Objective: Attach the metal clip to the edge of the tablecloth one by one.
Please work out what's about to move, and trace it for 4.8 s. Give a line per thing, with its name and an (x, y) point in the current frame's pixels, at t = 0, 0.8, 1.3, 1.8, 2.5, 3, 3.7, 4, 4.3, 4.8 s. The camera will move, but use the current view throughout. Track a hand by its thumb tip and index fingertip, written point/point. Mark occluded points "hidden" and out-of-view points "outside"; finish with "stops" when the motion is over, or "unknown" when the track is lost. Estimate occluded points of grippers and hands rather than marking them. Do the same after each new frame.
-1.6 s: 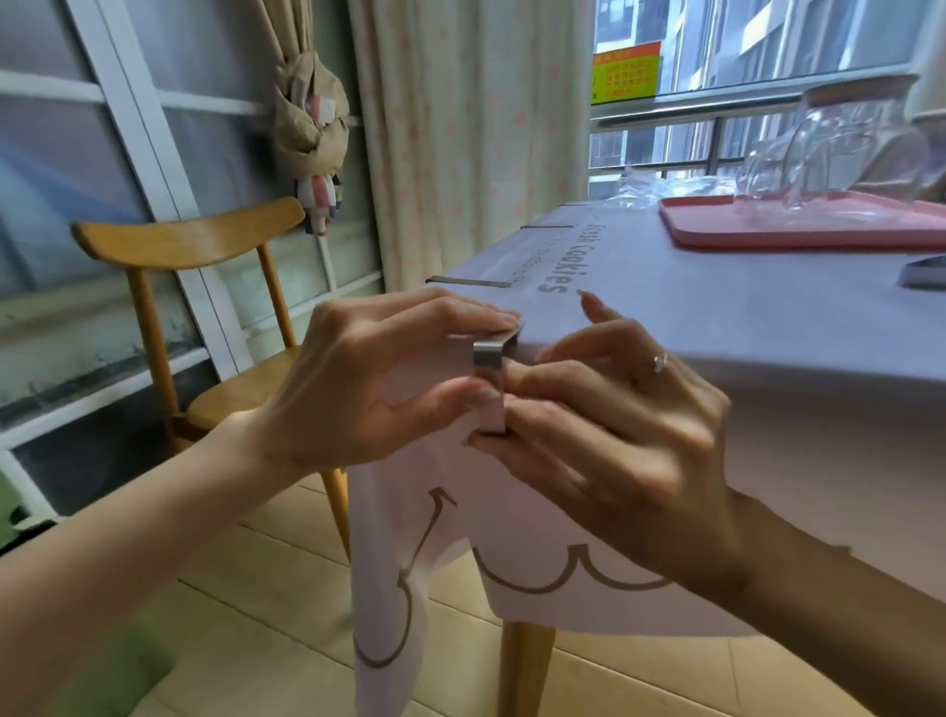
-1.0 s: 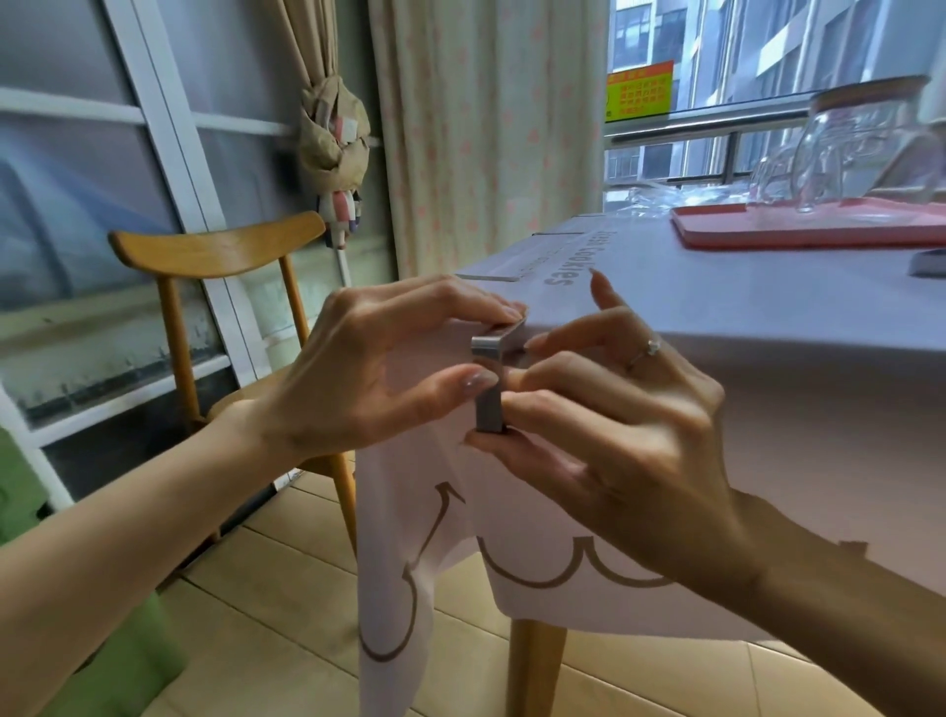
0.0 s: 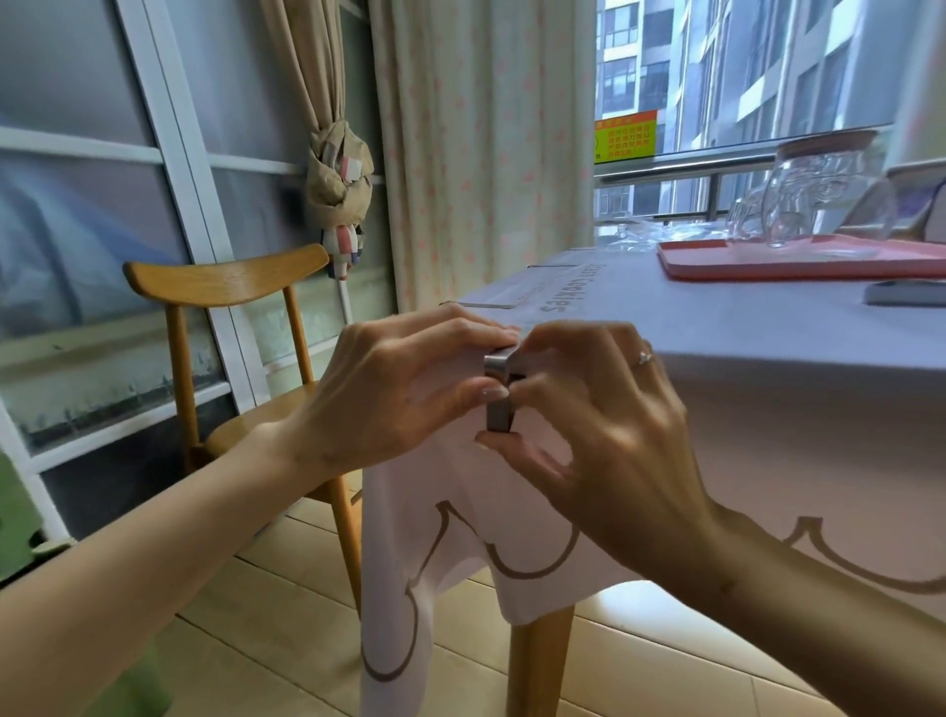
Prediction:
metal tablecloth clip: (500, 378) (517, 365) (527, 359) (532, 363) (528, 333) (528, 333) hidden hidden hidden hidden
metal tablecloth clip: (908, 293) (908, 293) (908, 293) (908, 293) (908, 293) outside outside hidden hidden hidden
left hand: (509, 373)/(511, 329) (519, 357)/(506, 331) (530, 345)/(507, 332) (545, 410)/(523, 324) (788, 361)/(730, 319) (945, 269)/(886, 260) outside unknown
right hand: (482, 415)/(511, 373) (492, 377)/(540, 309) (507, 366)/(551, 302) (549, 408)/(569, 345) (815, 236)/(812, 223) outside outside unknown

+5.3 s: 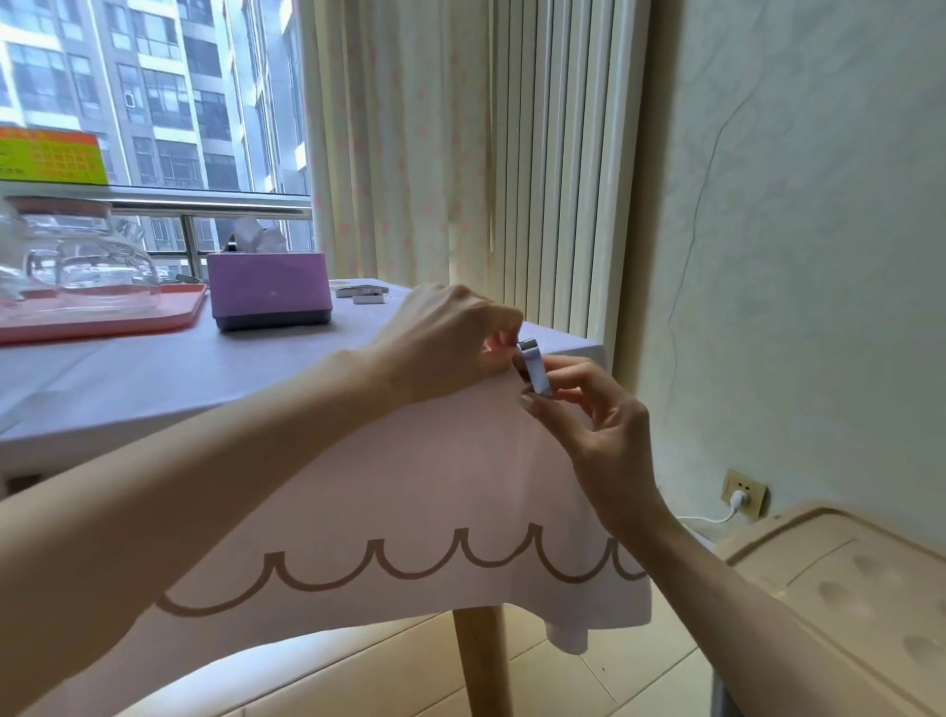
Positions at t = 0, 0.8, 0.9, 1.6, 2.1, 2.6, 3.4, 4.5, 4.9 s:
metal tablecloth clip: (534, 365) (549, 350) (551, 348) (554, 377) (537, 377) (534, 386) (530, 371) (513, 364) (514, 366)
left hand: (515, 344)/(505, 346) (513, 333)/(504, 345) (512, 334)/(503, 344) (526, 347)/(511, 351) (509, 362)/(511, 347) (506, 361)/(516, 355) (519, 394)/(495, 374) (472, 367)/(469, 341) (480, 377)/(469, 339)
right hand: (523, 396)/(528, 379) (549, 374)/(545, 374) (552, 372)/(546, 374) (552, 403)/(550, 396) (529, 402)/(529, 408) (516, 413)/(548, 351) (516, 395)/(533, 348) (515, 393)/(521, 321) (520, 391)/(518, 324)

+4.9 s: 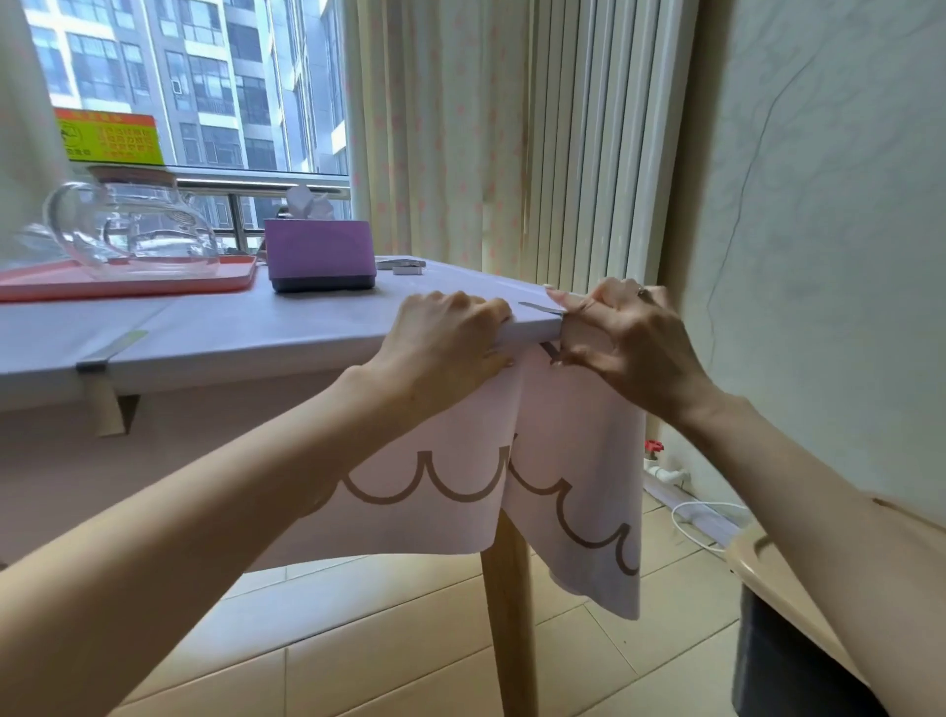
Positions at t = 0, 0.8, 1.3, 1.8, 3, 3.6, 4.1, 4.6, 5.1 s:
metal tablecloth clip: (553, 322) (542, 314) (535, 312) stops
left hand: (519, 335)/(508, 300) (466, 373)/(474, 349) (466, 408)/(489, 353) (248, 380)/(206, 317) (42, 409)/(123, 402) outside outside outside outside
right hand: (556, 350)/(556, 288) (573, 337)/(547, 319) (578, 349)/(544, 328) (562, 360)/(535, 319) (218, 477)/(198, 427) (72, 514)/(85, 441) outside outside outside

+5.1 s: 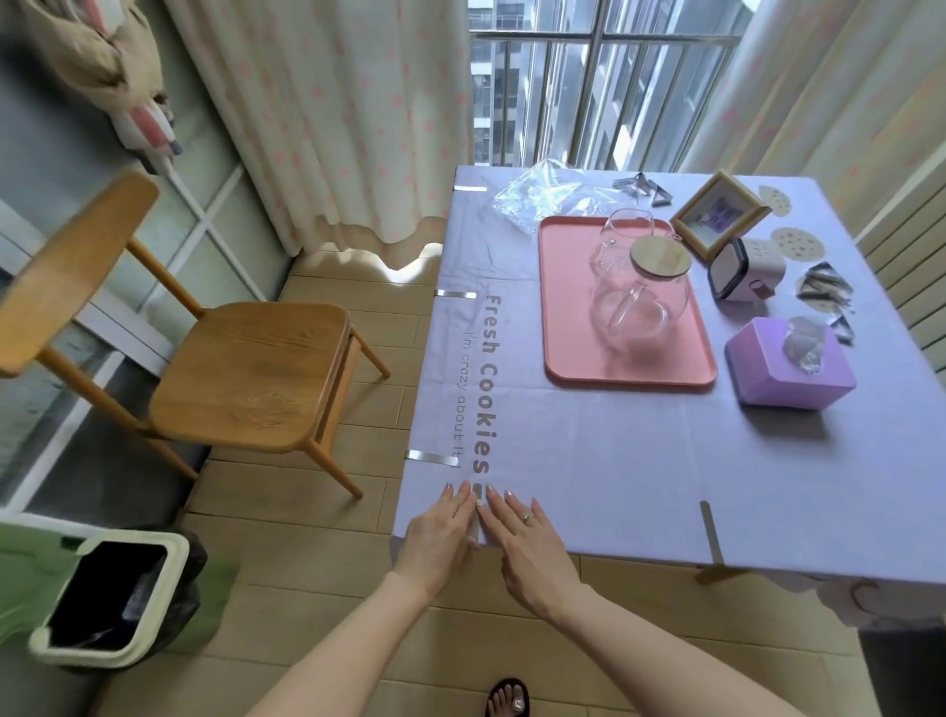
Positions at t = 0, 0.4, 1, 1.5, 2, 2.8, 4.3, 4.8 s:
left hand: (472, 535)/(476, 480) (434, 494)/(417, 455) (433, 491)/(399, 443) (588, 545)/(581, 494) (795, 593)/(787, 543) outside outside/(916, 417) (865, 336)/(840, 317)
right hand: (523, 610)/(491, 533) (506, 547)/(480, 490) (509, 548)/(480, 489) (655, 548)/(634, 501) (931, 617)/(897, 555) outside outside (917, 356)/(869, 351)

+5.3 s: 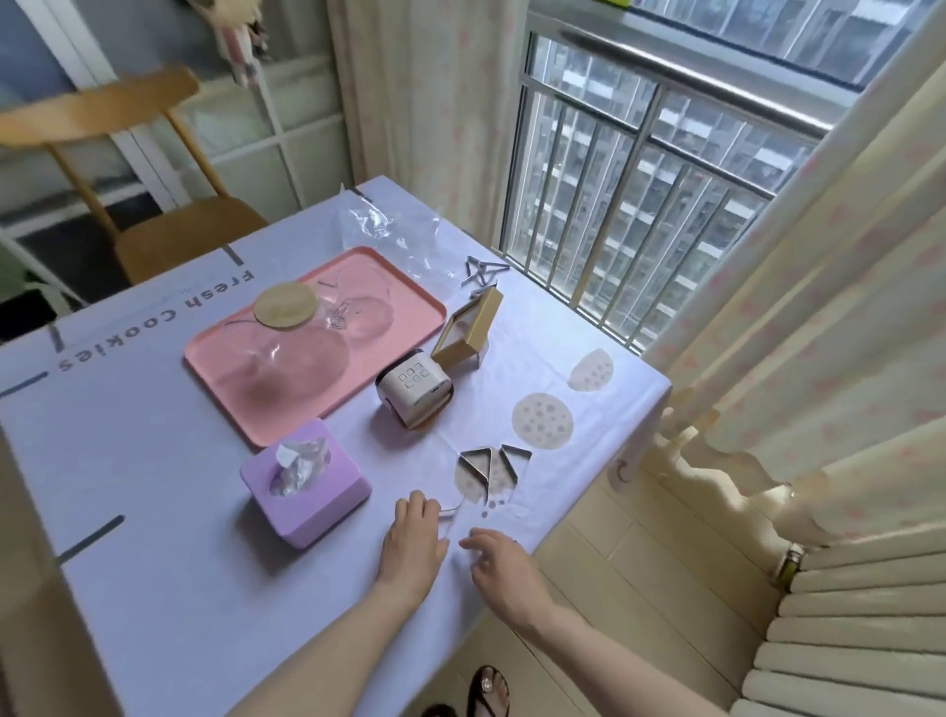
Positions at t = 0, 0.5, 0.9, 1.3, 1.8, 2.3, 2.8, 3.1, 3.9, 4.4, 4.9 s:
metal tablecloth clip: (448, 514) (465, 525) (489, 508) (537, 536) (535, 537) (510, 545) (513, 554) (528, 570) (524, 555) (537, 564) (534, 569)
left hand: (447, 547)/(437, 523) (472, 539)/(466, 515) (474, 522)/(482, 518) (526, 557)/(543, 554) (507, 559)/(494, 530) (522, 555)/(484, 530) (528, 562)/(494, 525) (521, 566)/(504, 539) (498, 587)/(482, 556) (541, 574)/(527, 556) (531, 574)/(526, 551)
right hand: (478, 562)/(458, 543) (474, 526)/(471, 528) (499, 534)/(498, 527) (558, 564)/(565, 556) (542, 561)/(558, 565) (517, 556)/(523, 559) (517, 567)/(518, 560) (531, 576)/(536, 576) (525, 569)/(534, 560) (540, 583)/(540, 572) (540, 592)/(544, 586)

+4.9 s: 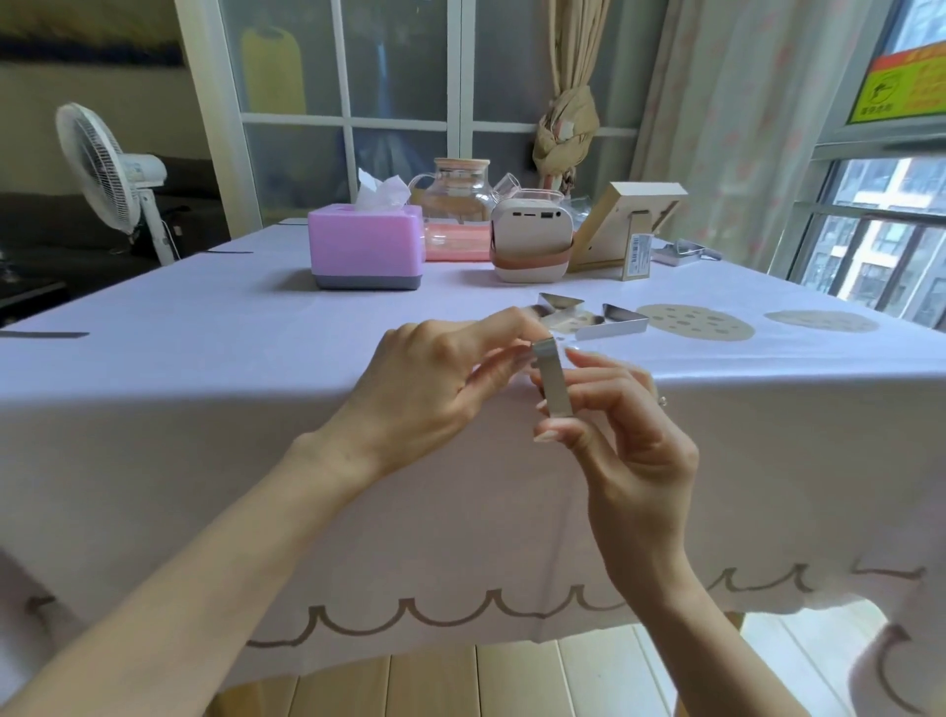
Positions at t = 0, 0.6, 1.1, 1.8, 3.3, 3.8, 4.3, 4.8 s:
metal tablecloth clip: (550, 374) (556, 358) (563, 362) (566, 419) (550, 408) (552, 398) (545, 383) (549, 383)
left hand: (536, 348)/(550, 333) (535, 348)/(535, 336) (548, 349)/(545, 335) (546, 367)/(544, 362) (525, 381)/(536, 361) (598, 422)/(531, 356) (573, 391)/(523, 360) (565, 390)/(523, 362)
right hand: (539, 410)/(553, 409) (548, 392)/(559, 412) (554, 399)/(563, 416) (571, 440)/(564, 464) (538, 434)/(575, 388) (535, 442)/(562, 356) (536, 409)/(572, 362) (541, 414)/(564, 360)

